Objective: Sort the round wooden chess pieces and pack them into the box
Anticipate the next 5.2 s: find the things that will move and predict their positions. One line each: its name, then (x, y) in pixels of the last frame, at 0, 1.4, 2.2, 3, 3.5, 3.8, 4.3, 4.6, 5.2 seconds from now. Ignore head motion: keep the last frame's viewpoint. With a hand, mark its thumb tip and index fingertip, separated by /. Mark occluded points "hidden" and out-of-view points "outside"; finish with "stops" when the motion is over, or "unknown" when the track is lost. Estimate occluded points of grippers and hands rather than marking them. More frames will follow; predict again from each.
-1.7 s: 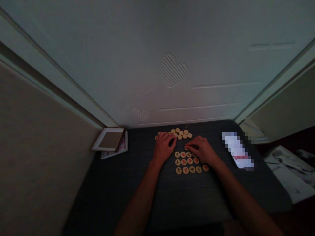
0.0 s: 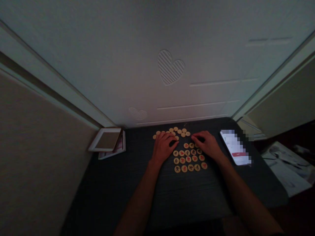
round wooden chess piece, red character: (177, 138) (170, 137) (172, 136) (174, 136) (181, 144) stops
left hand: (178, 142)/(178, 141) (172, 138)/(172, 135) (173, 135)/(172, 134) (176, 138)/(173, 135) (181, 143)/(181, 141) (182, 145)/(182, 144) (180, 144)/(182, 144) (180, 146)/(182, 143) (170, 139)/(170, 135)
right hand: (193, 138)/(192, 137) (187, 145)/(186, 144) (190, 142)/(189, 142) (195, 136)/(194, 137) (195, 136)/(194, 137) (195, 136)/(193, 137) (194, 137)/(193, 138) (189, 142)/(188, 140) (187, 145)/(187, 142)

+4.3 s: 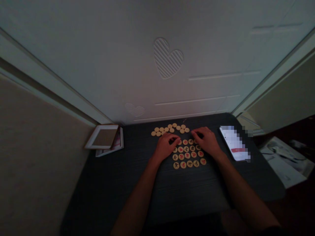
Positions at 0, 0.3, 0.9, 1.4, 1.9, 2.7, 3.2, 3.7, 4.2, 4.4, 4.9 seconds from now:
round wooden chess piece, black character: (187, 130) (187, 130) (187, 130) (187, 130) (187, 130) (193, 131) (193, 132) (192, 135) (196, 133) (197, 132) (192, 135)
left hand: (179, 140)/(180, 140) (179, 142)/(180, 140) (168, 135)/(168, 131) (167, 136)/(166, 134) (167, 137)/(166, 136) (167, 136)/(168, 136) (168, 136)/(169, 137) (168, 136)/(169, 136) (168, 136)/(169, 136) (169, 136)/(170, 136) (174, 138)/(180, 143)
right hand: (193, 133)/(191, 134) (188, 138)/(187, 137) (186, 141)/(186, 138) (183, 145)/(181, 144) (191, 135)/(187, 133) (194, 133)/(194, 132) (192, 133)/(194, 133) (191, 135)/(193, 133) (195, 133)/(196, 131) (195, 134)/(197, 130) (193, 138)/(190, 132)

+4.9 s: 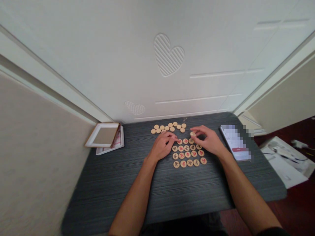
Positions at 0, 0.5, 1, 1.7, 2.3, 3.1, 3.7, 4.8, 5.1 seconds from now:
round wooden chess piece, black character: (192, 134) (193, 133) (194, 131) (198, 127) (200, 126) (188, 132) (174, 134) (174, 141) (174, 141)
left hand: (175, 137)/(181, 142) (175, 137)/(181, 141) (174, 137)/(180, 141) (170, 133)/(174, 136) (172, 135)/(174, 138) (174, 137)/(174, 135) (175, 137)/(173, 132) (174, 140)/(175, 139) (173, 139)/(175, 139)
right hand: (193, 137)/(190, 131) (193, 135)/(191, 132) (194, 134)/(193, 130) (198, 128)/(196, 125) (198, 127)/(198, 123) (190, 135)/(188, 132) (195, 131)/(191, 129) (198, 127)/(196, 125) (198, 127)/(196, 126)

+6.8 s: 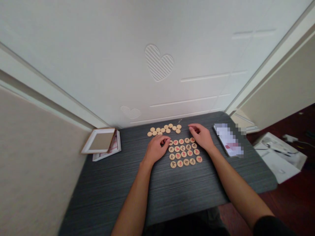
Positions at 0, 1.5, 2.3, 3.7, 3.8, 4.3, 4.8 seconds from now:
round wooden chess piece, red character: (178, 131) (193, 127) (191, 130) (190, 134) stops
left hand: (169, 141)/(171, 141) (169, 141)/(170, 141) (164, 137)/(165, 136) (160, 137)/(160, 134) (160, 137)/(160, 133) (162, 139)/(161, 135) (163, 141)/(164, 139)

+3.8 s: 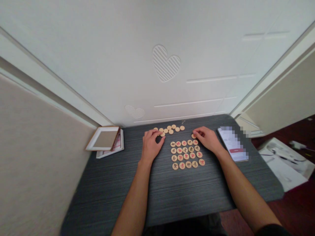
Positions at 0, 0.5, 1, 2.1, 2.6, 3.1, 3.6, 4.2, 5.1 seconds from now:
round wooden chess piece, red character: (162, 134) (164, 136) (164, 139) (178, 140) (174, 137) (176, 139) (181, 140) (193, 130) (188, 136)
left hand: (163, 137)/(163, 134) (165, 139)/(164, 135) (166, 141)/(167, 139) (179, 140)/(178, 137) (176, 139)/(175, 135) (178, 140)/(176, 137) (180, 142)/(181, 137) (167, 134)/(168, 134) (167, 134)/(167, 134)
right hand: (194, 132)/(193, 133) (195, 131)/(194, 132) (195, 131)/(195, 131) (182, 144)/(179, 139) (191, 137)/(186, 133) (184, 142)/(181, 138) (183, 142)/(181, 137) (195, 131)/(193, 127) (188, 135)/(188, 134)

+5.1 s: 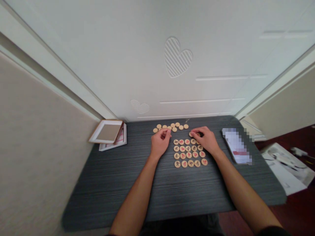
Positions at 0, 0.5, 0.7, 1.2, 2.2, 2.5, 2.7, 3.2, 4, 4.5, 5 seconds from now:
round wooden chess piece: hidden hidden hidden hidden (161, 130) (163, 133) (164, 135) (174, 135) (187, 140) (192, 133) (183, 138)
left hand: (170, 131)/(171, 131) (170, 131)/(171, 132) (170, 131)/(170, 131) (170, 131)/(170, 131) (162, 132)/(160, 128) (166, 134)/(164, 133) (167, 137)/(166, 135) (176, 139)/(176, 135) (186, 143)/(184, 139) (181, 138)/(181, 139) (183, 140)/(181, 136)
right hand: (192, 134)/(192, 133) (192, 133)/(191, 133) (197, 131)/(195, 130) (192, 135)/(193, 132) (199, 132)/(197, 131) (200, 130)/(198, 131) (201, 130)/(199, 130) (195, 134)/(192, 132) (187, 144)/(184, 140) (193, 134)/(191, 130) (186, 143)/(181, 136)

